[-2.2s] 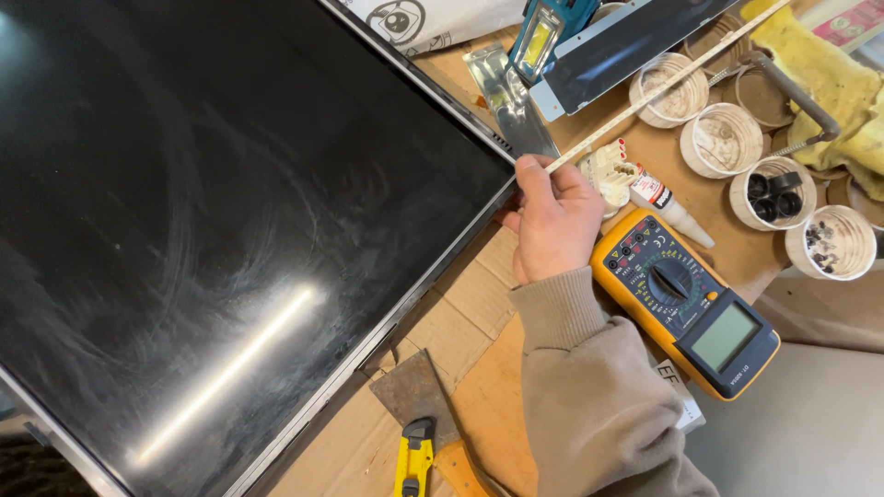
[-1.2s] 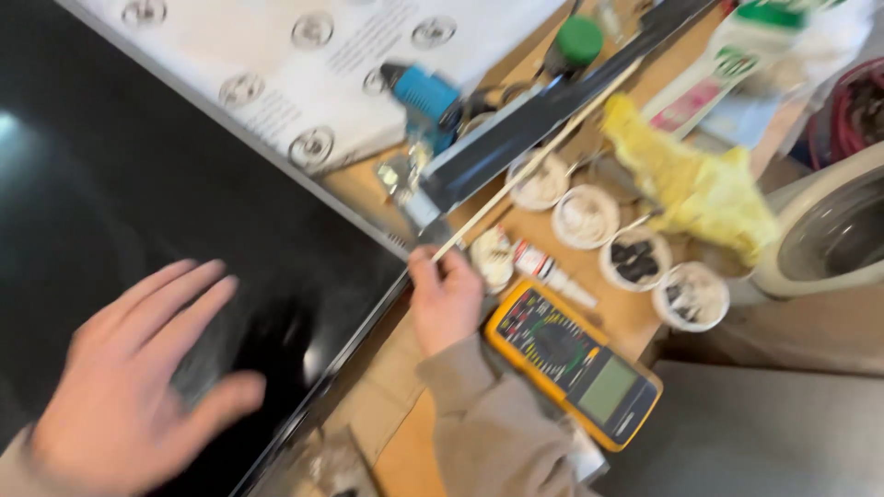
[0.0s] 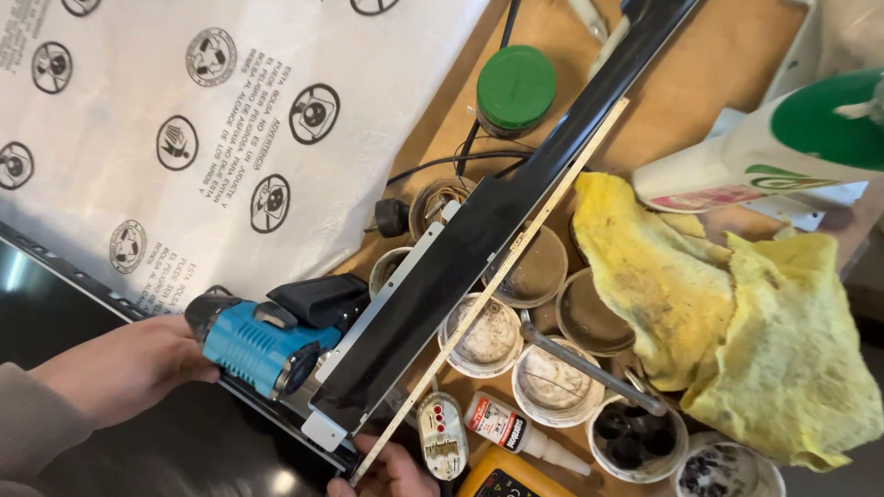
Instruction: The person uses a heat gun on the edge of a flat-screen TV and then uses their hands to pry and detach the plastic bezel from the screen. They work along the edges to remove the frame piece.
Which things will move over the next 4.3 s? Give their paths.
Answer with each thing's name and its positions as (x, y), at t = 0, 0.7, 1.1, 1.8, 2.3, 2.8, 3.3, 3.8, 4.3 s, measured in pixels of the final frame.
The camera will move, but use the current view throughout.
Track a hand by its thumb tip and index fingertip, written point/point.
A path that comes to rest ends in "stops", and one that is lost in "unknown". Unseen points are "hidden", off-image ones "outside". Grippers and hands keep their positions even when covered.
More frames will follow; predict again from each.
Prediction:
thin black plastic TV bezel: (283, 421) (291, 421) (321, 449) (326, 447) (335, 450) (343, 450) stops
left hand: (212, 380)/(214, 382) (248, 404)/(249, 407) (288, 437)/(301, 424) (298, 433)/(299, 430) (302, 438)/(318, 416) (304, 434)/(324, 405) (299, 435)/(321, 415) (300, 432)/(312, 412) (299, 429)/(322, 388)
right hand: (336, 476)/(363, 437) (345, 470)/(360, 441) (340, 471)/(358, 443) (348, 460)/(357, 442) (346, 462)/(358, 450) (351, 454)/(361, 444) stops

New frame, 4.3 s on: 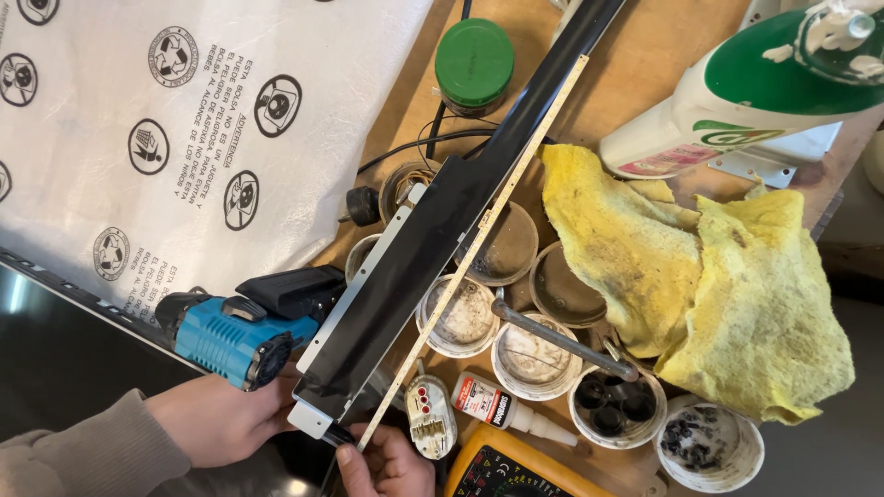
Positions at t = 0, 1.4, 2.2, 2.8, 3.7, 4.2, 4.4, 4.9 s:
thin black plastic TV bezel: (336, 439) (333, 440) (333, 461) (336, 469) outside outside outside outside
left hand: (286, 427)/(308, 385) (303, 431)/(315, 396) (310, 428)/(335, 365) (317, 434)/(313, 385) (347, 465)/(343, 435) (366, 454)/(355, 426) (371, 458)/(363, 422) (378, 459)/(365, 428)
right hand: (348, 446)/(357, 431) (347, 448)/(350, 433) (344, 456)/(353, 433) (334, 485)/(346, 448) outside/(343, 473) outside/(351, 475) outside/(354, 476) outside/(354, 474)

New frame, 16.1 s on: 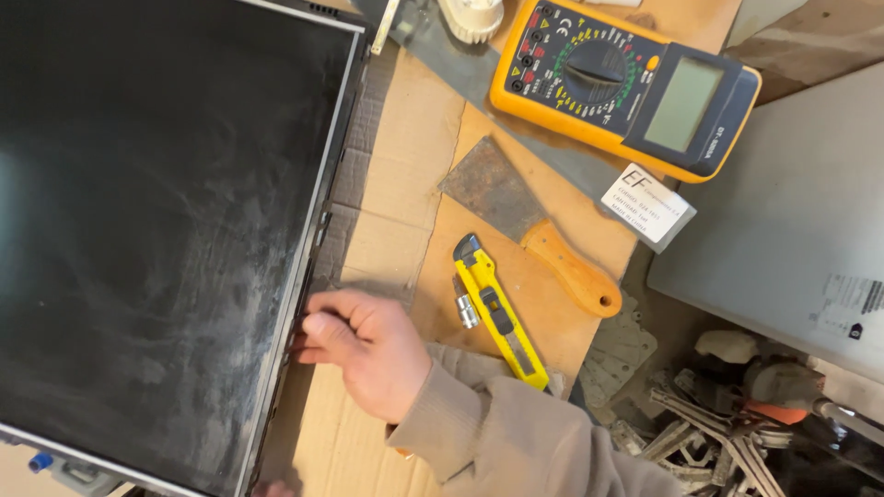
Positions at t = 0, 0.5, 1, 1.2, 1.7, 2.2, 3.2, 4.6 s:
thin black plastic TV bezel: (311, 262) (305, 267) (316, 275) (304, 283) (282, 341) (269, 379) (280, 367) outside
right hand: (309, 325)/(294, 316) (320, 309)/(302, 302) (312, 329)/(304, 296) (303, 335)/(296, 301) (284, 372)/(275, 352) (278, 398)/(273, 382) (264, 437)/(255, 398) outside

